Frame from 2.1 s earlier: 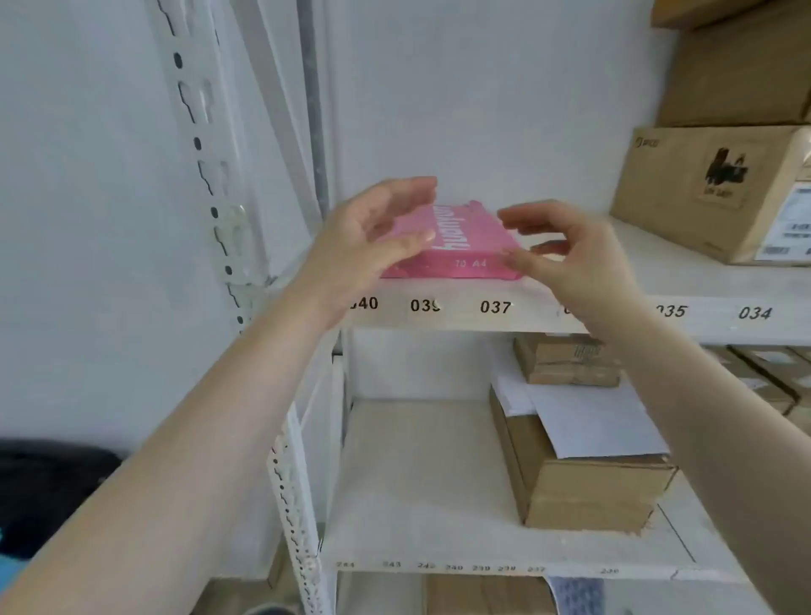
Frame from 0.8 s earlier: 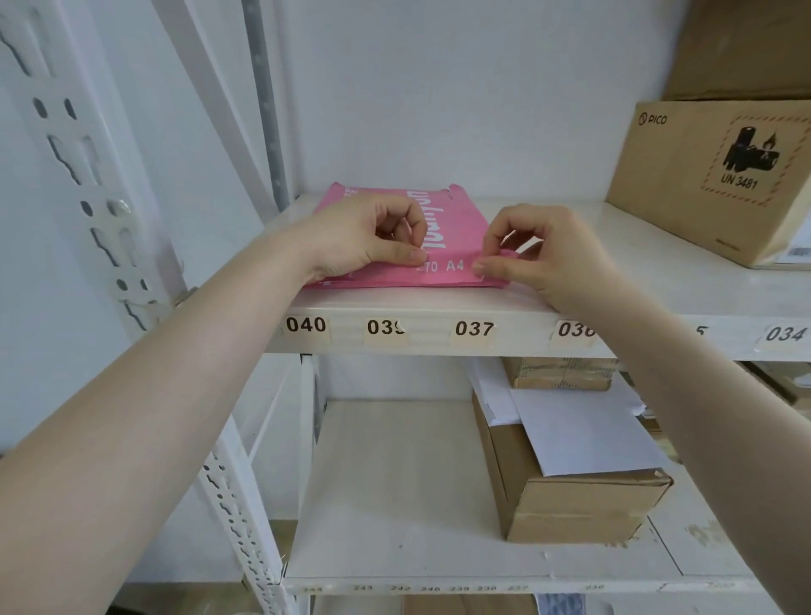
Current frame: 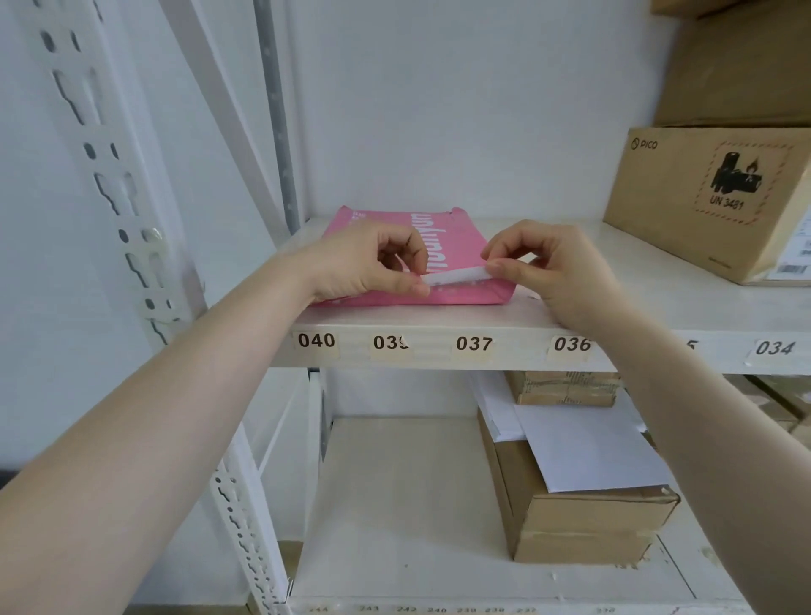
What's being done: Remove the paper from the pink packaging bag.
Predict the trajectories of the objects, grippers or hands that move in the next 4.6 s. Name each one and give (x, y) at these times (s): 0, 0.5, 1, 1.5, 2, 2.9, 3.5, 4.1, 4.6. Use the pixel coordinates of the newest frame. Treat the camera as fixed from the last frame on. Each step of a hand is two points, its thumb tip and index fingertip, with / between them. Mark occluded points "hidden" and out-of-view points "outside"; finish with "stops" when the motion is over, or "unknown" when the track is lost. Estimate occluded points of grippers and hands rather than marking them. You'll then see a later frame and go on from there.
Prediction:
pink paper packaging bag: (416, 254) (405, 253) (400, 256) (395, 255) (383, 253) (402, 253) (399, 250) (401, 242) (403, 242)
left hand: (428, 296)/(422, 274) (433, 286)/(410, 277) (371, 310)/(361, 282) (366, 289)/(355, 287) (364, 266)/(358, 274) (391, 278)/(403, 265) (399, 301)/(406, 298) (401, 288)/(412, 269) (410, 283)/(405, 275)
right hand: (486, 266)/(489, 266) (425, 287)/(436, 277) (434, 270)/(441, 264) (423, 280)/(434, 271) (369, 274)/(388, 272) (408, 263)/(428, 263) (427, 290)/(433, 269) (419, 256)/(434, 256) (424, 289)/(431, 260)

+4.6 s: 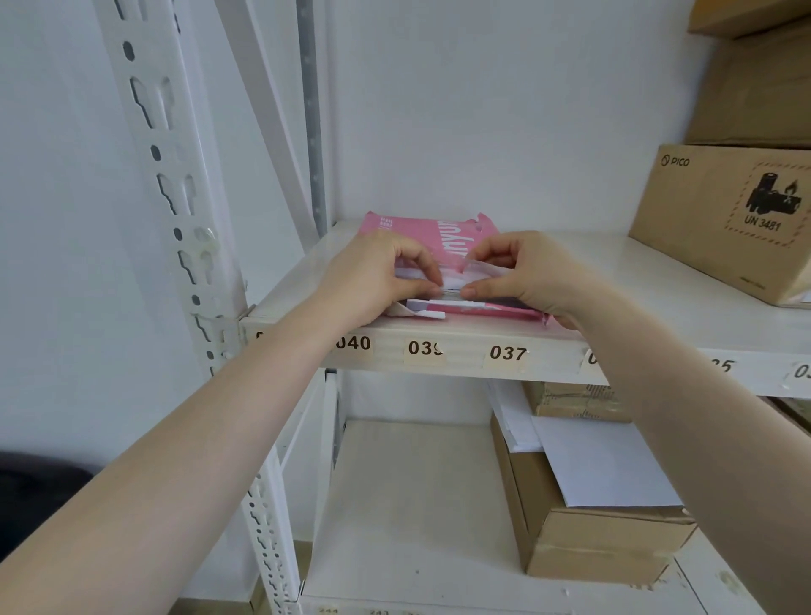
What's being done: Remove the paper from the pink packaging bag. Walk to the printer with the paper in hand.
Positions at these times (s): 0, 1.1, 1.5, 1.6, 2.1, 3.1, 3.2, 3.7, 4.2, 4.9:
pink paper packaging bag: (437, 250) (443, 250) (445, 259) (451, 259) (445, 264) (441, 273) (441, 273) (441, 273) hidden hidden
stack of white paper: (452, 288) (451, 284) (464, 292) (473, 288) (469, 308) (455, 404) (450, 424) (455, 538) outside hidden
left hand: (446, 290)/(440, 283) (440, 270)/(430, 272) (435, 283)/(417, 286) (443, 273)/(425, 277) (457, 302)/(450, 296) (370, 448)/(377, 446) (362, 485)/(372, 481) (380, 549)/(391, 532) outside unknown
right hand: (458, 297)/(465, 268) (460, 295)/(467, 261) (468, 311)/(488, 271) (469, 304)/(490, 267) (476, 309)/(483, 303) (573, 405)/(556, 394) (543, 411)/(523, 413) (548, 583)/(534, 576) outside unknown

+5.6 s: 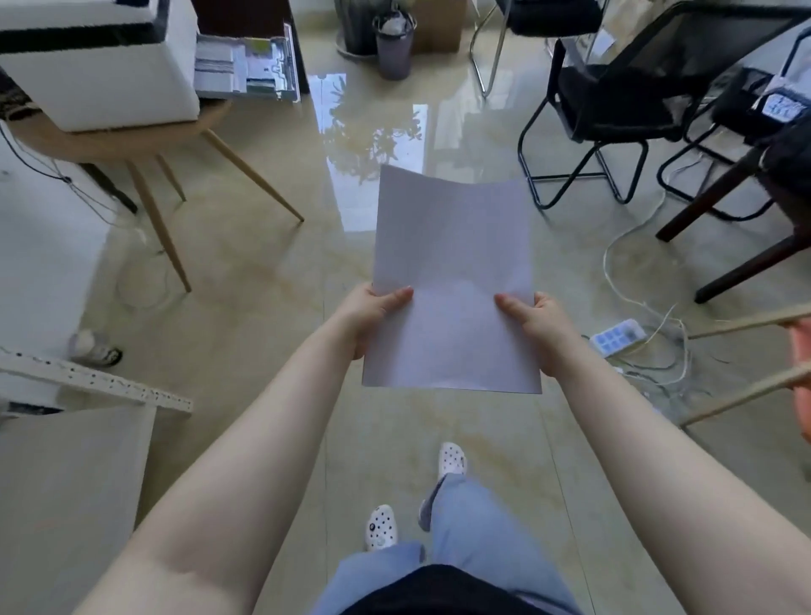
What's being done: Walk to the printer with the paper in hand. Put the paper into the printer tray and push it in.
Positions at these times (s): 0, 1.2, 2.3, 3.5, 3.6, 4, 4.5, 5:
stack of white paper: (454, 281) outside outside (245, 51) (242, 53) stops
left hand: (413, 292)/(414, 295) outside outside (243, 43)/(252, 67) (237, 43)/(245, 72) (227, 49)/(236, 86) (257, 71)/(262, 83) (259, 74)/(261, 72)
right hand: (495, 297)/(493, 302) outside outside (246, 35)/(250, 40) (239, 34)/(246, 41) (248, 39)/(251, 39) (251, 41)/(252, 35) (262, 48)/(262, 41)

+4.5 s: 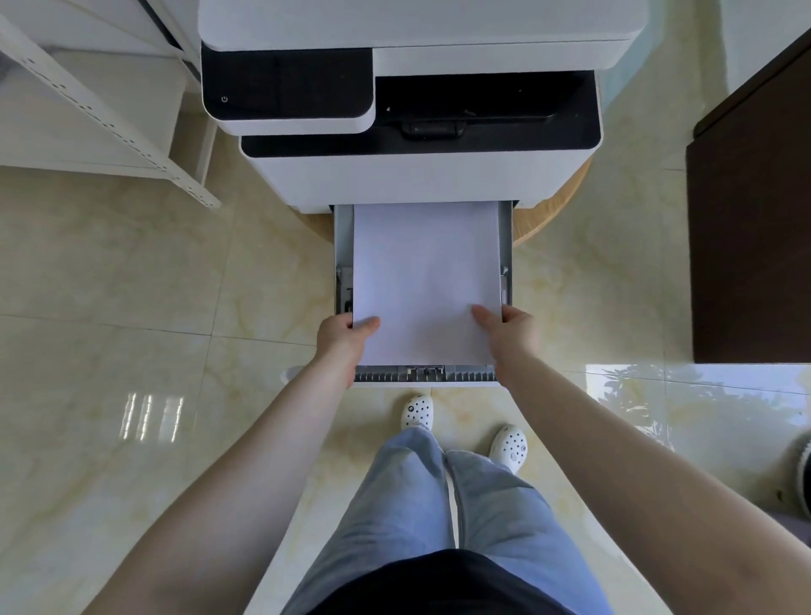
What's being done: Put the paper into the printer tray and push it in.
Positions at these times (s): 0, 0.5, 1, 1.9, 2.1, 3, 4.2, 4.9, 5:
left hand: (377, 316)/(372, 322) (377, 318)/(377, 324) (380, 330)/(364, 326) (415, 353)/(326, 297) (415, 354)/(328, 294) (403, 345)/(328, 292) (347, 313)/(342, 310) stops
right hand: (473, 309)/(476, 313) (464, 328)/(474, 330) (465, 330)/(472, 333) (442, 353)/(522, 300) (441, 356)/(526, 298) (449, 339)/(511, 304) (498, 312)/(496, 312) stops

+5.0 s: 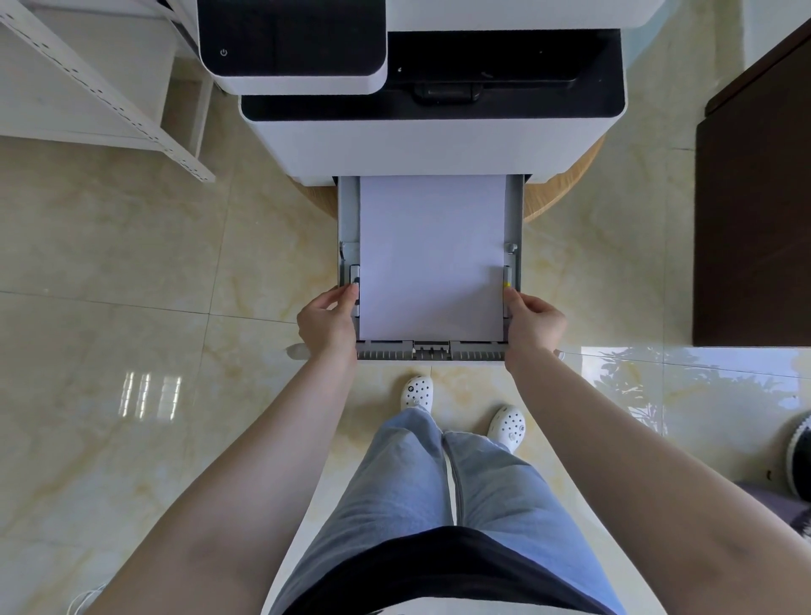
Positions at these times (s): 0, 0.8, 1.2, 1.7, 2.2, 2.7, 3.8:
printer paper tray: (431, 349) (431, 349) (431, 349) (431, 349) (431, 347) (432, 260) (427, 161)
left hand: (354, 286)/(351, 286) (355, 286)/(355, 287) (351, 284)/(343, 294) (414, 376)/(417, 390) (400, 361)/(392, 348) (403, 272)/(403, 276) (403, 172)/(359, 195)
right hand: (509, 286)/(507, 296) (508, 288)/(507, 294) (510, 288)/(510, 297) (459, 377)/(454, 389) (468, 362)/(469, 356) (470, 271)/(466, 275) (457, 169)/(464, 200)

